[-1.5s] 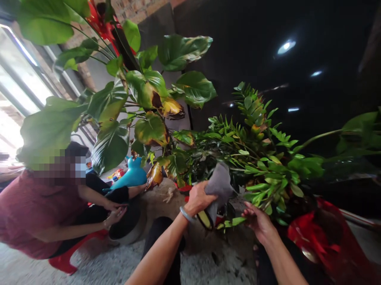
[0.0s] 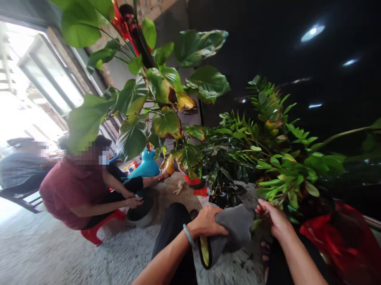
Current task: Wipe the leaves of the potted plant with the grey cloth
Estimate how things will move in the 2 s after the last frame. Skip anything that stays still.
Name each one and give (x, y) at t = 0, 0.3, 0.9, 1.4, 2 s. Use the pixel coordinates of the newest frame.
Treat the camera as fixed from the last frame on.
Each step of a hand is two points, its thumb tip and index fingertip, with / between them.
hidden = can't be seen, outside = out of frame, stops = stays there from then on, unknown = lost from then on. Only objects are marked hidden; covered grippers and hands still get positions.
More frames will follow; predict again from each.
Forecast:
grey cloth with yellow underside: (229, 228) (230, 222) (231, 222) (215, 182) (221, 198)
left hand: (228, 236)/(226, 224) (229, 232)/(226, 221) (228, 232)/(227, 218) (211, 191)/(211, 183) (217, 200)/(220, 189)

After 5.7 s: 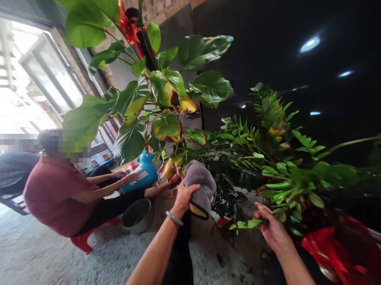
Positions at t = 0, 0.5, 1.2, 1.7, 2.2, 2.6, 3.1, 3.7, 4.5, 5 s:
grey cloth with yellow underside: (200, 186) (192, 176) (198, 175) (215, 170) (229, 169) (230, 212) (224, 207) (217, 201) (198, 178) (199, 187)
left hand: (201, 186)/(197, 180) (193, 177)/(186, 167) (198, 176)/(194, 170) (216, 178)/(210, 164) (228, 179)/(223, 160) (225, 216)/(229, 196) unknown
right hand: (257, 206)/(257, 204) (257, 207)/(258, 205) (256, 207)/(257, 205) (256, 208)/(256, 205) (255, 211)/(257, 208) (257, 212)/(258, 210) (256, 212)/(258, 210) (256, 212)/(258, 210) (249, 209)/(251, 206) (248, 207)/(250, 204)

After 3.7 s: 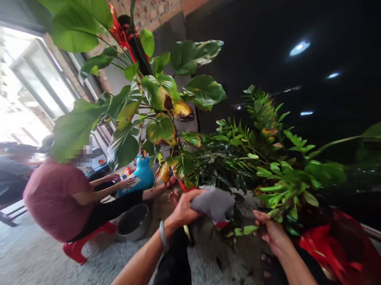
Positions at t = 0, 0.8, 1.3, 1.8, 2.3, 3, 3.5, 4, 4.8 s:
grey cloth with yellow underside: (213, 204) (195, 181) (195, 190) (211, 225) (200, 242) (191, 189) (209, 193) (205, 210) (198, 239)
left hand: (206, 211)/(208, 194) (192, 187)/(191, 175) (193, 191)/(192, 181) (207, 230)/(211, 212) (193, 246)/(201, 230) (190, 194)/(189, 183) (205, 198)/(202, 181) unknown
right hand: (253, 213)/(254, 211) (245, 211)/(247, 208) (244, 209)/(246, 205) (243, 207)/(241, 197) (230, 182)/(232, 181) (229, 201)/(235, 201) (232, 205)/(236, 204) stops

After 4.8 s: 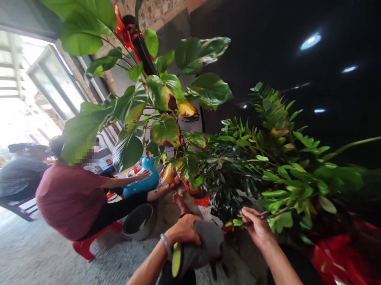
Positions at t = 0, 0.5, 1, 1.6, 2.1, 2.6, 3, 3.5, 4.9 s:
grey cloth with yellow underside: (203, 245) (228, 202) (231, 209) (230, 213) (212, 213) (206, 215) (205, 217) (225, 208) (207, 204)
left hand: (198, 241)/(204, 228) (227, 200)/(226, 187) (229, 208)/(230, 194) (221, 216)/(223, 194) (206, 220)/(209, 203) (200, 220)/(202, 206) (200, 221)/(203, 207) (218, 217)/(221, 201) (206, 198)/(202, 193)
right hand: (239, 210)/(244, 209) (239, 211)/(245, 210) (240, 212)/(246, 213) (240, 211)/(247, 212) (240, 212)/(245, 209) (239, 211)/(244, 209) (245, 211)/(248, 210) (249, 214)/(252, 216) (251, 216)/(252, 216)

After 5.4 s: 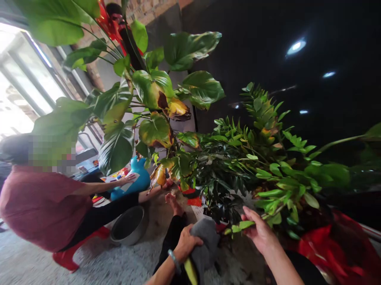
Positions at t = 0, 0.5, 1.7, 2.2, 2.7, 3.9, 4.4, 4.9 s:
grey cloth with yellow underside: (199, 220) (200, 244) (216, 223) (217, 227) (214, 225) (210, 225) (213, 229) (221, 220)
right hand: (242, 208)/(244, 208) (240, 199)/(241, 202) (240, 209)/(240, 212) (241, 208)/(240, 210) (242, 208)/(240, 211) (242, 208)/(240, 210) (241, 209)/(242, 212) (241, 213)/(242, 216)

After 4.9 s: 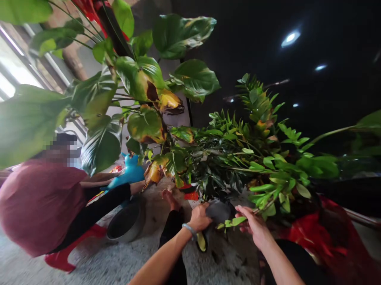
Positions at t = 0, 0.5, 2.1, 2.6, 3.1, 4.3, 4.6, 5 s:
grey cloth with yellow underside: (217, 214) (219, 216) (194, 198) (199, 205) (206, 213) (195, 235) (193, 218) (204, 202)
left hand: (209, 220)/(212, 208) (213, 223)/(216, 210) (195, 200)/(192, 193) unknown
right hand: (236, 206)/(237, 208) (237, 207)/(239, 209) (237, 206)/(237, 207) (234, 204)/(235, 206) (236, 204)/(236, 206) (240, 190)/(241, 190) (237, 186)/(240, 190) (239, 203)/(241, 205)

